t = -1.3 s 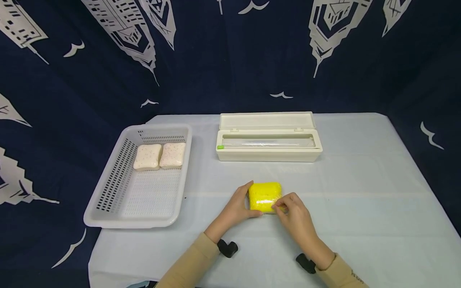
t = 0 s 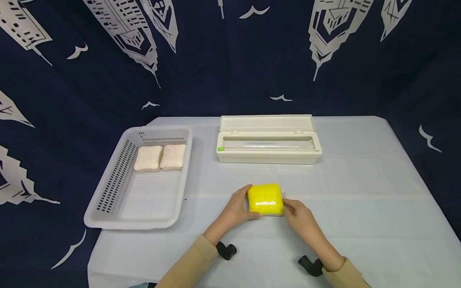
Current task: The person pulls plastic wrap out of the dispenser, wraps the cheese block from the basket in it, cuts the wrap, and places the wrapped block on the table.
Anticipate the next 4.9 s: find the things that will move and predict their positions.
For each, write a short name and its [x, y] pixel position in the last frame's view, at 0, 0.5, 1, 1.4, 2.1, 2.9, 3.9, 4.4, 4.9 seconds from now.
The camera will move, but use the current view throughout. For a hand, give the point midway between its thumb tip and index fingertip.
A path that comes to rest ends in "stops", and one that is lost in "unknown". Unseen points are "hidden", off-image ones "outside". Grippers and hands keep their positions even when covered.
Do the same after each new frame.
yellow cheese block in plastic wrap: [265, 200] [264, 200] [265, 200] [265, 201] [264, 200] [265, 200] [275, 201] [342, 173] [345, 167]
left hand: [261, 199] [261, 200] [261, 200] [261, 200] [258, 199] [258, 201] [240, 192] [242, 193] [244, 194]
right hand: [289, 204] [283, 199] [286, 195] [287, 195] [285, 195] [282, 190] [289, 199] [355, 174] [361, 166]

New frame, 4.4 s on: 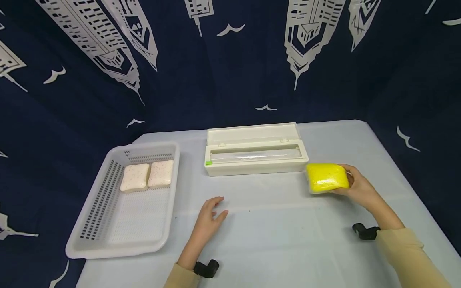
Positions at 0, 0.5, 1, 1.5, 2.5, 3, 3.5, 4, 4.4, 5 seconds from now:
left hand: [231, 205] [233, 206] [232, 204] [230, 174] [217, 157] [218, 159] [216, 161] [218, 156] [223, 156] [225, 156]
right hand: [340, 178] [345, 170] [344, 171] [302, 170] [304, 153] [296, 156] [296, 149] [298, 144] [304, 145] [293, 144]

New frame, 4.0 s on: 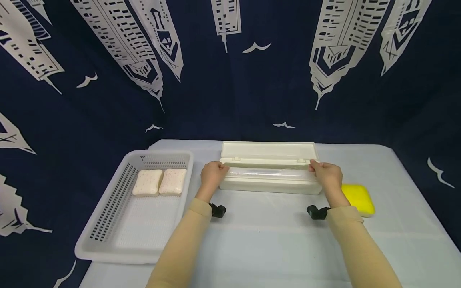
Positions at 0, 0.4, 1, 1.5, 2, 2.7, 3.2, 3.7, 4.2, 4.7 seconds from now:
clear plastic wrap sheet: [269, 174] [272, 174] [270, 173] [271, 173] [273, 172] [270, 174] [272, 173] [273, 163] [276, 154] [277, 141]
left hand: [232, 169] [238, 170] [240, 169] [240, 169] [239, 163] [233, 166] [235, 164] [236, 150] [232, 132] [228, 115]
right hand: [317, 164] [324, 166] [312, 164] [316, 163] [318, 167] [318, 173] [319, 170] [325, 156] [334, 136] [343, 110]

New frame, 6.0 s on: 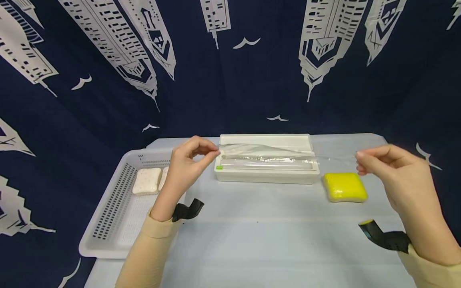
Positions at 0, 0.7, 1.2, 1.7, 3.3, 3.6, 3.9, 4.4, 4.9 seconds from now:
pale bread-like block with toasted underside: [164, 178] [164, 178] [164, 178] [164, 178] [164, 178] [169, 177] [170, 177] [167, 173] [183, 162]
clear plastic wrap sheet: [277, 158] [272, 217] [270, 224] [268, 217] hidden hidden hidden [269, 218] [268, 218]
left hand: [222, 153] [222, 248] [225, 261] [227, 257] [170, 168] [175, 177] [176, 179] [169, 172] [185, 166]
right hand: [359, 157] [343, 252] [328, 270] [322, 268] unknown

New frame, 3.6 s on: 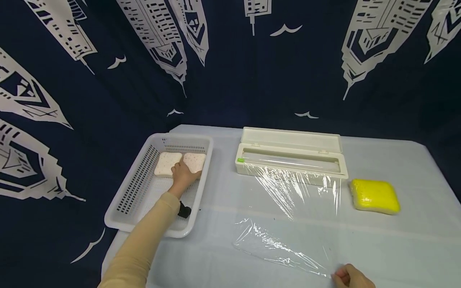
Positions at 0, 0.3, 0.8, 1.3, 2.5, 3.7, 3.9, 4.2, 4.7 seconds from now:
pale bread-like block with toasted underside: [193, 165] [194, 165] [192, 161] [211, 152] [285, 225] [283, 219] stops
clear plastic wrap sheet: hidden hidden [289, 218] [288, 218] [289, 218] [286, 214] [286, 211] [287, 206] [286, 204]
left hand: [197, 166] [197, 168] [192, 160] [210, 156] [283, 221] [245, 244] [246, 237] [248, 225] [248, 218]

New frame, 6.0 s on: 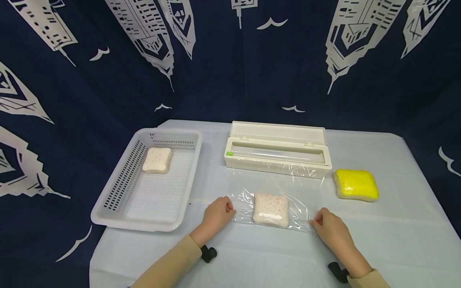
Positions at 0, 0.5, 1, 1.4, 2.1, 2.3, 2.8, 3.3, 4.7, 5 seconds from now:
pale bread-like block with toasted underside: [271, 210] [271, 210] [271, 210] [272, 209] [275, 192] [275, 187] [273, 180] [273, 179] [278, 179] [278, 179]
clear plastic wrap sheet: [274, 198] [274, 198] [274, 196] [275, 195] [277, 184] [277, 182] [275, 177] [274, 177] [284, 179] [284, 179]
left hand: [237, 211] [243, 212] [259, 220] [259, 220] [266, 190] [267, 180] [268, 170] [264, 165] [243, 154] [242, 155]
right hand: [319, 222] [310, 222] [292, 226] [294, 224] [296, 199] [296, 188] [294, 173] [294, 169] [238, 157] [236, 156]

